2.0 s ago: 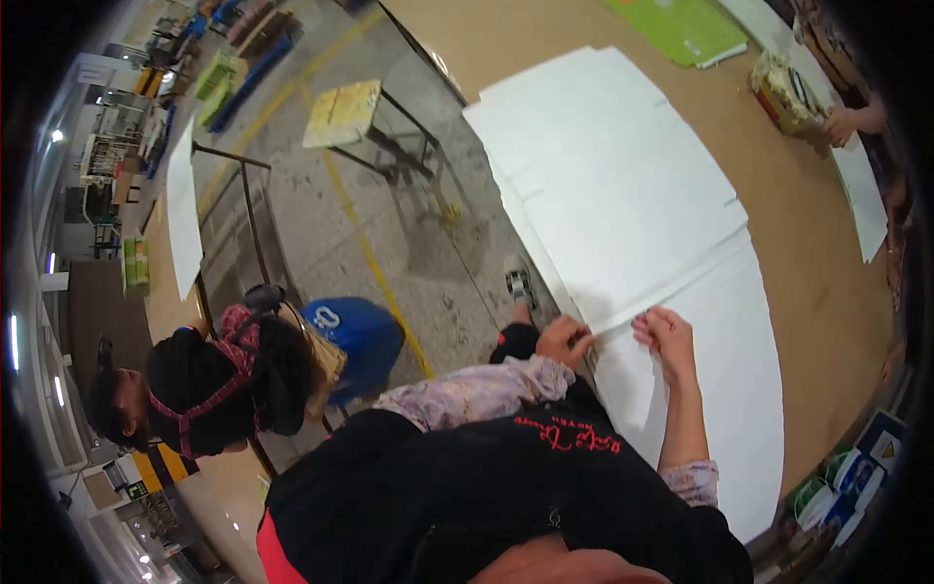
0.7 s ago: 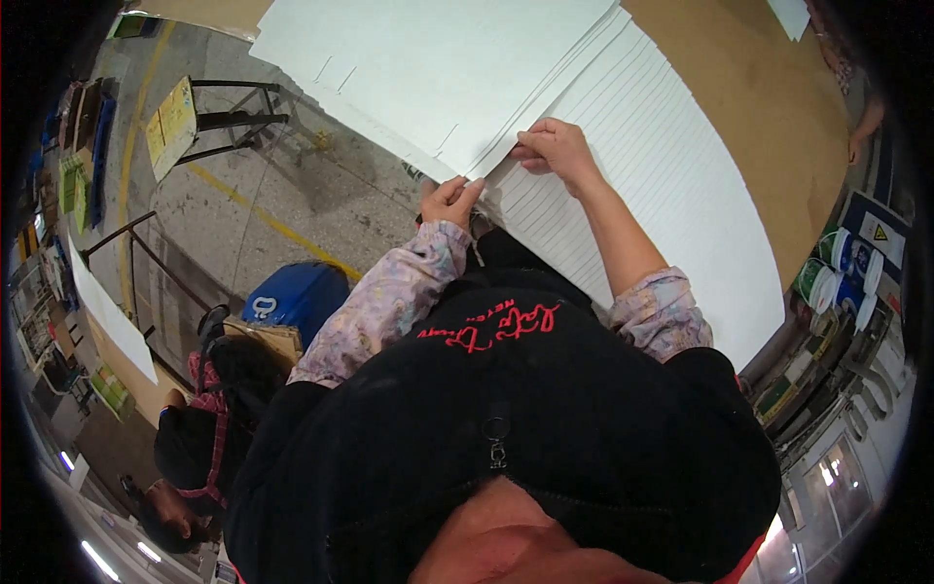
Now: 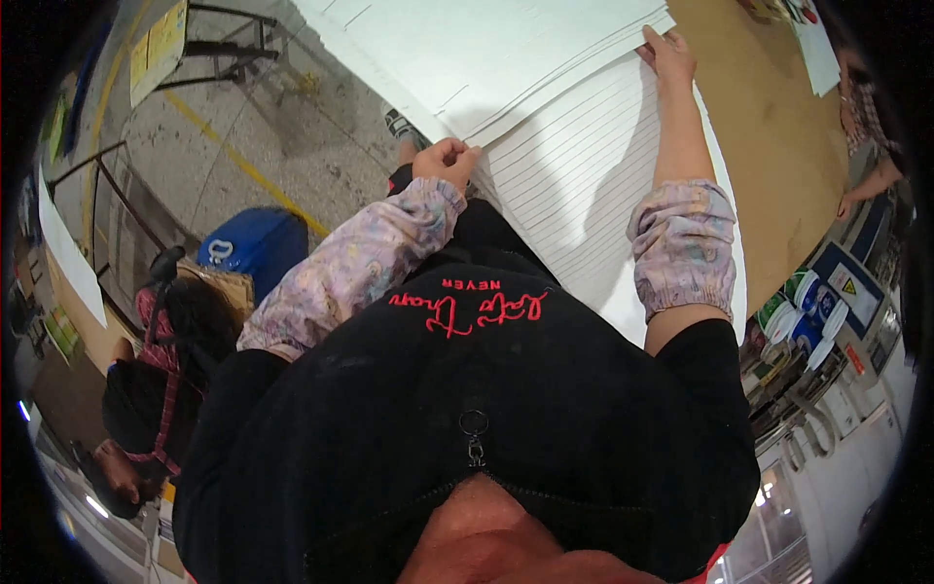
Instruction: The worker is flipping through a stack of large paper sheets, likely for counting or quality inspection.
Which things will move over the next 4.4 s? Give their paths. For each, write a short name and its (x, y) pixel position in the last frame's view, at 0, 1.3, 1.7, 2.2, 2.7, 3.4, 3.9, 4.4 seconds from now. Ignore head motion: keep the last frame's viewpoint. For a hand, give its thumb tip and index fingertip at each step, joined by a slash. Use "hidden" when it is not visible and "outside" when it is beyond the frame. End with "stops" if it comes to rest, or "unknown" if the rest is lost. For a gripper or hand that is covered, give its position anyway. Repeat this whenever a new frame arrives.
stack of white die-cut cardboard sheets: (489, 36) outside outside outside outside outside outside (471, 11)
left hand: (482, 152)/(474, 159) (487, 177)/(466, 165) (485, 174)/(468, 161) (482, 175)/(467, 163) (475, 154)/(456, 145) (464, 129)/(462, 137) (479, 171)/(472, 163) (490, 160)/(483, 157)
right hand: (648, 30)/(648, 35) (646, 53)/(674, 45) (644, 51)/(667, 46) (660, 50)/(671, 46) (652, 65)/(658, 62) (613, 59)/(601, 72) (613, 75)/(613, 75) (615, 74)/(618, 78)

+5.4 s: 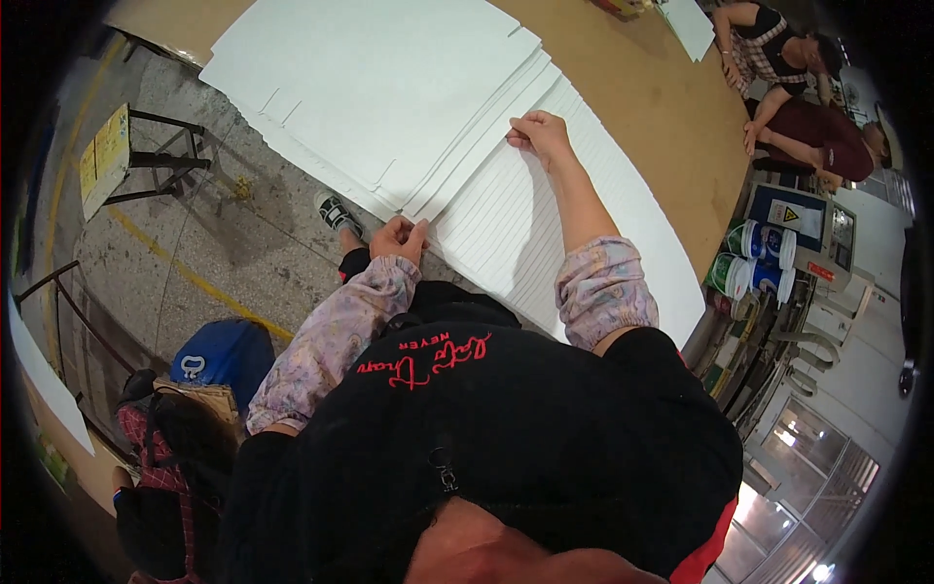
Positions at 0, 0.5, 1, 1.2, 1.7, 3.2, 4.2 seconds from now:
stack of white die-cut cardboard sheets: (379, 85) (388, 94) (411, 108) (408, 105) (404, 105) (403, 102) (411, 115)
left hand: (424, 223)/(419, 236) (424, 223)/(414, 237) (422, 217)/(414, 232) (426, 219)/(415, 237) (425, 220)/(411, 236) (411, 203)/(410, 212) (424, 217)/(414, 230)
right hand: (513, 122)/(517, 124) (512, 120)/(516, 123) (508, 119)/(516, 118) (509, 123)/(518, 122) (479, 123)/(494, 126) (536, 56)/(544, 49) (543, 68)/(551, 66)

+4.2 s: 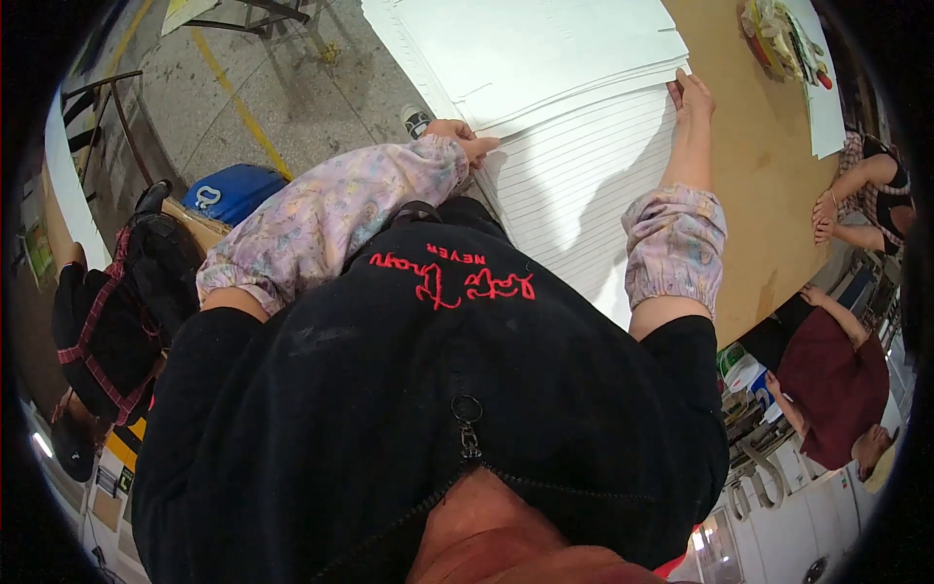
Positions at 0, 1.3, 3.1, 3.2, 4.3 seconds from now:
stack of white die-cut cardboard sheets: (525, 44) (521, 39) outside outside outside
left hand: (491, 140)/(476, 149) (492, 148)/(476, 159) (572, 102)/(562, 56) (572, 103)/(565, 55) (615, 99)/(608, 38)
right hand: (674, 70)/(681, 73) (679, 85)/(685, 73) (640, 83)/(637, 73) (639, 82)/(637, 71) (662, 83)/(653, 70)

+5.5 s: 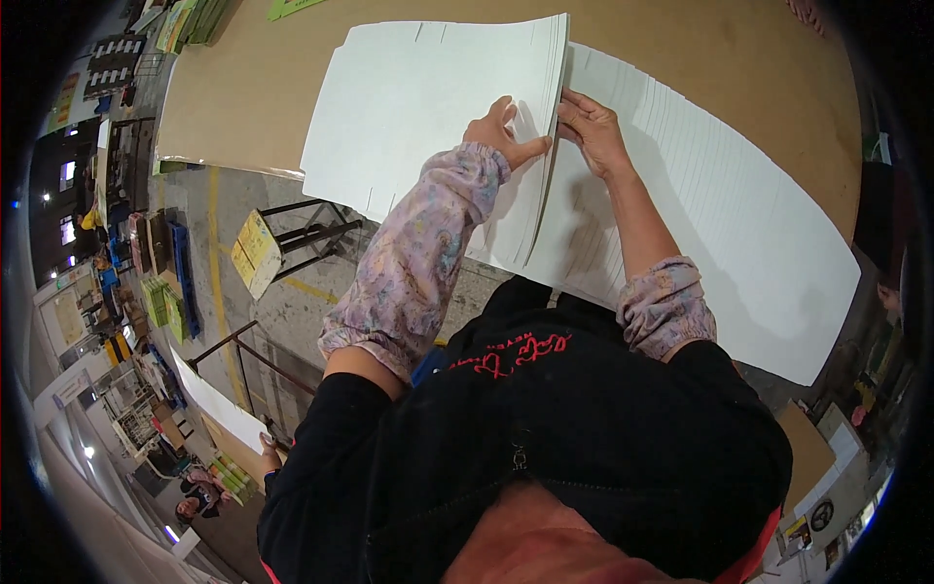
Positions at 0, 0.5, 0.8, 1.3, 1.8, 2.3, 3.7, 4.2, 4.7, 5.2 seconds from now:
stack of white die-cut cardboard sheets: (430, 124) (425, 119) (425, 121) (416, 128) (415, 135) (416, 138) (407, 134) (412, 134) stops
left hand: (545, 147)/(501, 103) (540, 147)/(499, 104) (544, 163)/(512, 116) (494, 277)/(481, 289) (507, 263)/(507, 269) (515, 263)/(508, 257) (520, 259)/(530, 276) (524, 256)/(530, 263) stops
right hand: (562, 106)/(557, 93) (566, 114)/(564, 108) (558, 122)/(561, 122) (540, 123)/(542, 121) (538, 120)/(541, 115) (538, 117)/(541, 111) (547, 116)/(548, 110) stops

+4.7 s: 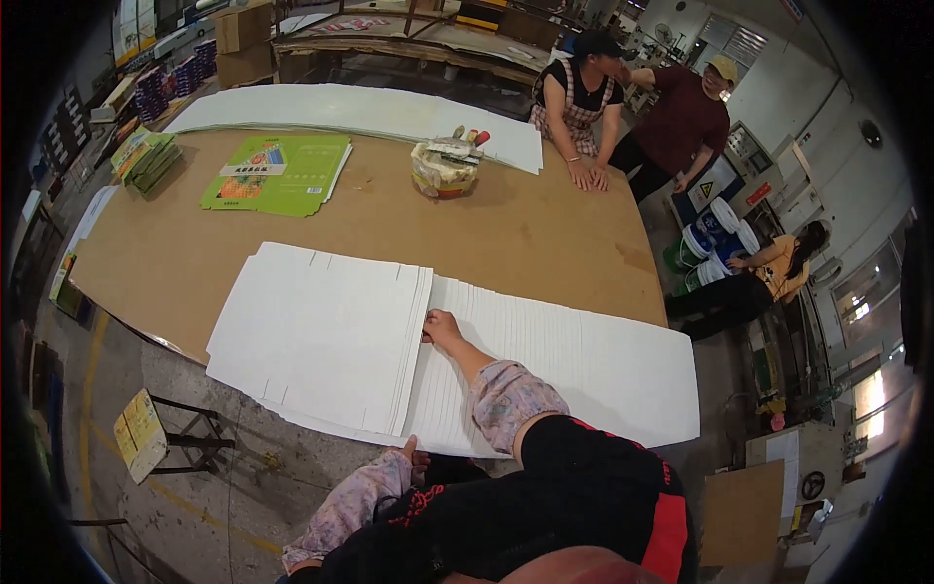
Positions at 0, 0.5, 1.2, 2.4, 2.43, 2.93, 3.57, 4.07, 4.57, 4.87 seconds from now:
stack of white die-cut cardboard sheets: (321, 339) (322, 336) (322, 339) (325, 343) (325, 344) (334, 353) (361, 358) (364, 362) (365, 362) (357, 368)
left hand: (413, 436)/(418, 448) (413, 437)/(421, 446) (414, 436)/(422, 450) (418, 347)/(424, 367) (420, 345)/(425, 365) (413, 442)/(419, 460) (421, 429)/(426, 449) (422, 427)/(426, 448) unknown
right hand: (419, 322)/(418, 320) (419, 325)/(419, 322) (418, 325)/(418, 321) (420, 328)/(420, 326) (421, 328)/(421, 326) (420, 321)/(420, 319) (426, 318)/(429, 319) (433, 320)/(436, 323) stops

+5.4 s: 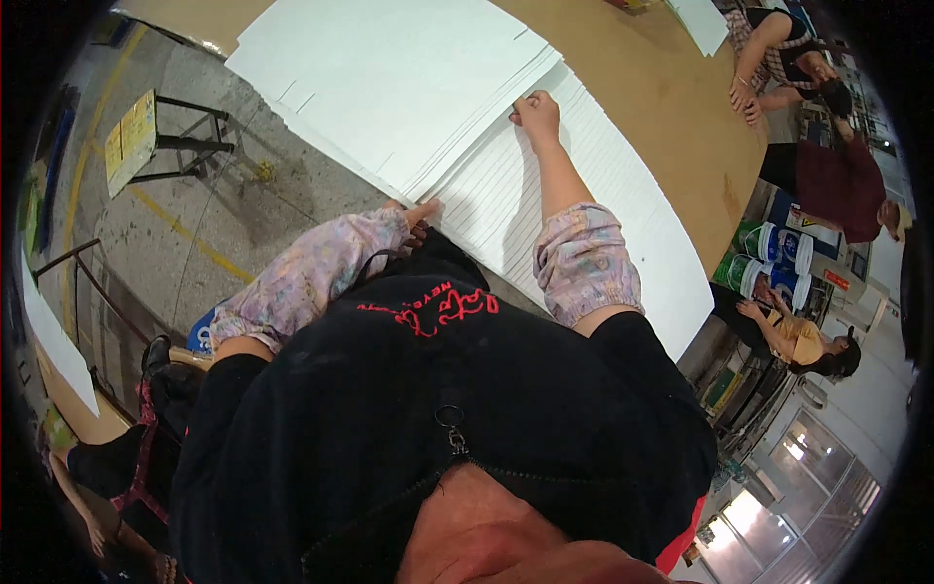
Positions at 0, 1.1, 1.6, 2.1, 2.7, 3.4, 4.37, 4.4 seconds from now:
stack of white die-cut cardboard sheets: (394, 80) (411, 104) stops
right hand: (518, 100)/(523, 102) (520, 99)/(534, 94) (510, 114)/(531, 101) (481, 155)/(495, 148) (471, 162)/(484, 150) (477, 157)/(484, 152) (483, 146)/(488, 141) (482, 146)/(488, 140)

